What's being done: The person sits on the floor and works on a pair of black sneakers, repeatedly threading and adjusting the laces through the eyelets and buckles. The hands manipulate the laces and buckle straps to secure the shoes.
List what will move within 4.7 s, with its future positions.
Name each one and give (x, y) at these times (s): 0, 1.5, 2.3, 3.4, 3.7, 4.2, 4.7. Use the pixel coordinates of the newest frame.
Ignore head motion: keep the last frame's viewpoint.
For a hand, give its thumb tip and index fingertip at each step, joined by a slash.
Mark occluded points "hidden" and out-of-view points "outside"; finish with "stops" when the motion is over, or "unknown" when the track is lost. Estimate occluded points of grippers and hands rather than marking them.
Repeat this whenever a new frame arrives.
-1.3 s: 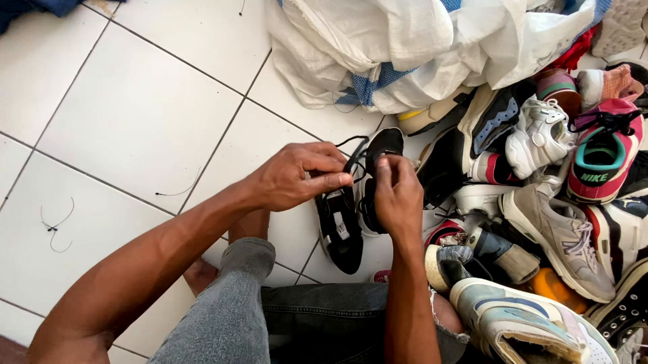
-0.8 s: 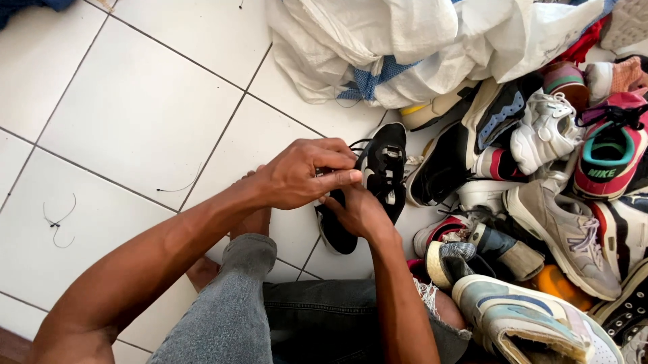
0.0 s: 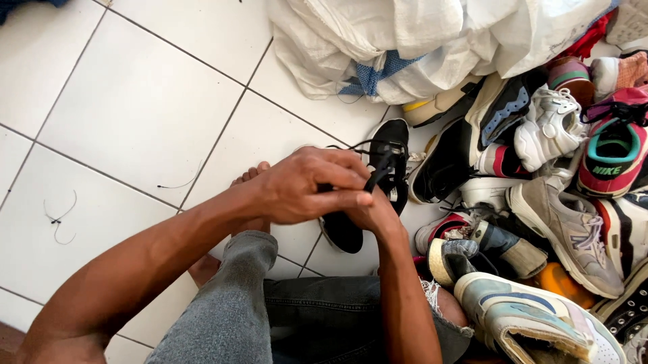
black sneaker: (337, 214) (320, 194) (321, 196) (322, 197) (321, 197) (324, 196) (327, 197)
black shoelace: (373, 162) (312, 133) (312, 159) (314, 162) (313, 162) (319, 159) (326, 159)
left hand: (370, 196)/(368, 204) (292, 173)/(304, 151) (303, 191)/(296, 197) (307, 187)/(300, 188) (305, 189)/(299, 186) (309, 177)/(310, 175) (319, 174)/(317, 170)
right hand: (335, 194)/(342, 185) (335, 171)/(327, 149) (329, 175)/(326, 172) (332, 174)/(332, 174) (332, 172)/(331, 174) (333, 172)/(335, 176) (336, 169)/(335, 174)

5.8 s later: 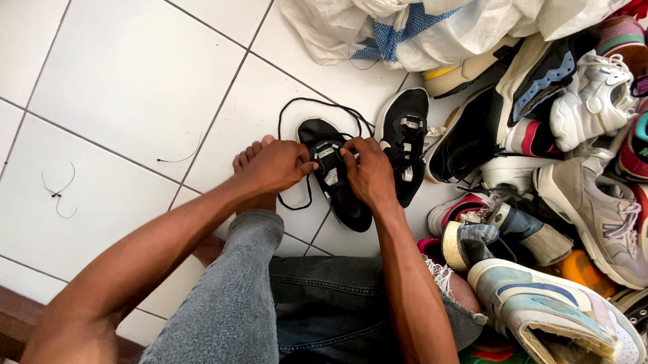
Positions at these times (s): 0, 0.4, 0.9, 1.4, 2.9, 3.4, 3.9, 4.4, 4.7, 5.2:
black shoelace: (327, 138) (324, 138) (330, 138) (328, 138) (342, 143) (343, 137) (347, 146) (350, 130) (350, 135) (343, 136)
left hand: (313, 165)/(308, 166) (309, 169)/(301, 171) (310, 171)/(307, 173) (320, 176)/(310, 180) (326, 151)/(323, 143) (327, 147)/(329, 140) (326, 164)/(326, 156) (334, 158)/(333, 155) (325, 155)/(329, 152) (326, 162)/(325, 160)
right hand: (344, 149)/(346, 149) (346, 147)/(347, 148) (348, 148)/(351, 137) (326, 166)/(322, 148) (362, 153)/(366, 137) (397, 135)/(413, 114) (426, 120)/(435, 108) (334, 157)/(325, 141) (378, 148)/(368, 141) (328, 158)/(323, 152)

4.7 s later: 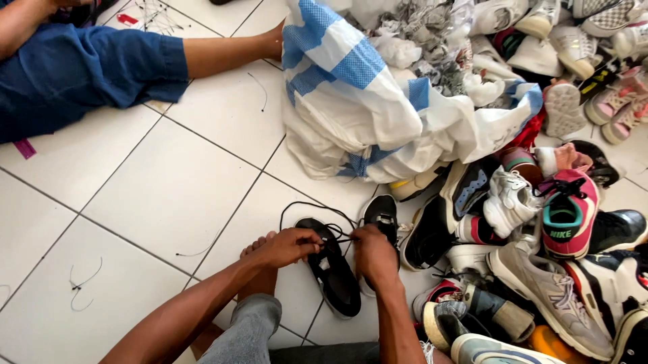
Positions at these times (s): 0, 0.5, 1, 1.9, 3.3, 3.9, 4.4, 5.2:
left hand: (318, 247)/(321, 246) (318, 252)/(317, 252) (315, 254)/(316, 250) (305, 252)/(306, 254) (298, 245)/(302, 248) (301, 252)/(310, 250) (307, 252)/(312, 253) (310, 250)/(312, 256)
right hand: (359, 243)/(350, 238) (319, 250)/(316, 246) (332, 255)/(331, 256) (367, 243)/(365, 238) (401, 225)/(396, 218) (351, 247)/(347, 230) (327, 260)/(327, 258) (339, 255)/(336, 246)

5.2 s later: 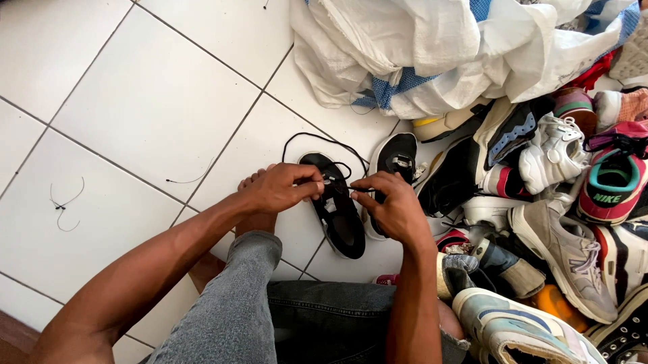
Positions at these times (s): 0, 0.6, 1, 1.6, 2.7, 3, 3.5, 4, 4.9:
left hand: (320, 187)/(322, 193) (324, 184)/(326, 188) (336, 187)/(342, 186) (327, 184)/(332, 181) (332, 180)/(333, 183) (328, 178)/(329, 182) (328, 176)/(330, 178) (344, 189)/(347, 190) (345, 201)/(342, 206)
right hand: (353, 194)/(350, 184) (354, 190)/(359, 184) (346, 199)/(349, 191) (358, 193)/(352, 189) (366, 194)/(359, 185) (370, 189)/(368, 180) (366, 192)/(365, 182) (361, 197)/(360, 197) (356, 204)/(353, 206)

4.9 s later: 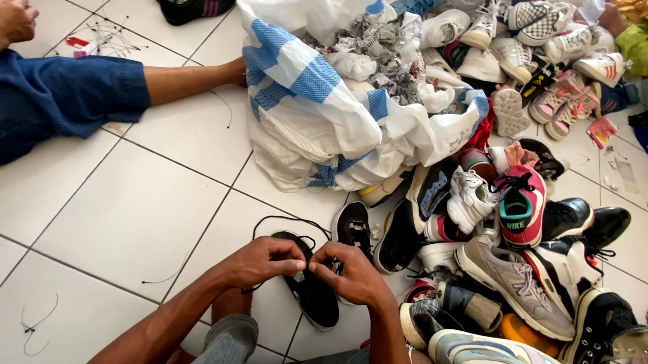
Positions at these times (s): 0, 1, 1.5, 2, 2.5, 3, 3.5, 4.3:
black shoelace: (307, 250) (308, 249) (309, 250) (308, 244) (309, 247) (310, 244) (312, 243) (303, 236)
left hand: (303, 265)/(302, 270) (296, 260)/(295, 267) (287, 252)/(288, 256) (297, 259)/(310, 251) (297, 247)/(300, 249) (309, 253)/(315, 248) (310, 245)/(317, 241) (307, 244)/(308, 246)
right hand: (313, 266)/(312, 269) (320, 262)/(320, 264) (331, 257)/(329, 257) (321, 255)/(319, 257) (327, 253)/(324, 253) (320, 254)/(318, 251) (321, 247)/(316, 245) (317, 241)/(321, 248)

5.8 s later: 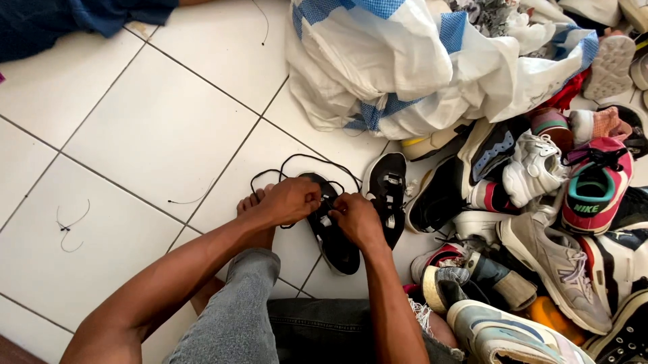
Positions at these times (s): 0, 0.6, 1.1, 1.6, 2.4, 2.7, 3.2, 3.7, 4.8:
left hand: (310, 202)/(315, 204) (324, 204)/(326, 202) (324, 208)/(323, 207) (326, 208)/(323, 208) (327, 211)/(324, 206) (325, 209)/(323, 206) (325, 211)/(322, 206) (325, 210)/(322, 206) (322, 202)/(320, 203)
right hand: (332, 213)/(336, 207) (334, 207)/(334, 202) (334, 207)/(334, 202) (335, 207)/(333, 201) (332, 202)/(330, 199) (341, 197)/(339, 199) (364, 186)/(360, 184) (391, 177)/(384, 177) (345, 199)/(340, 200)

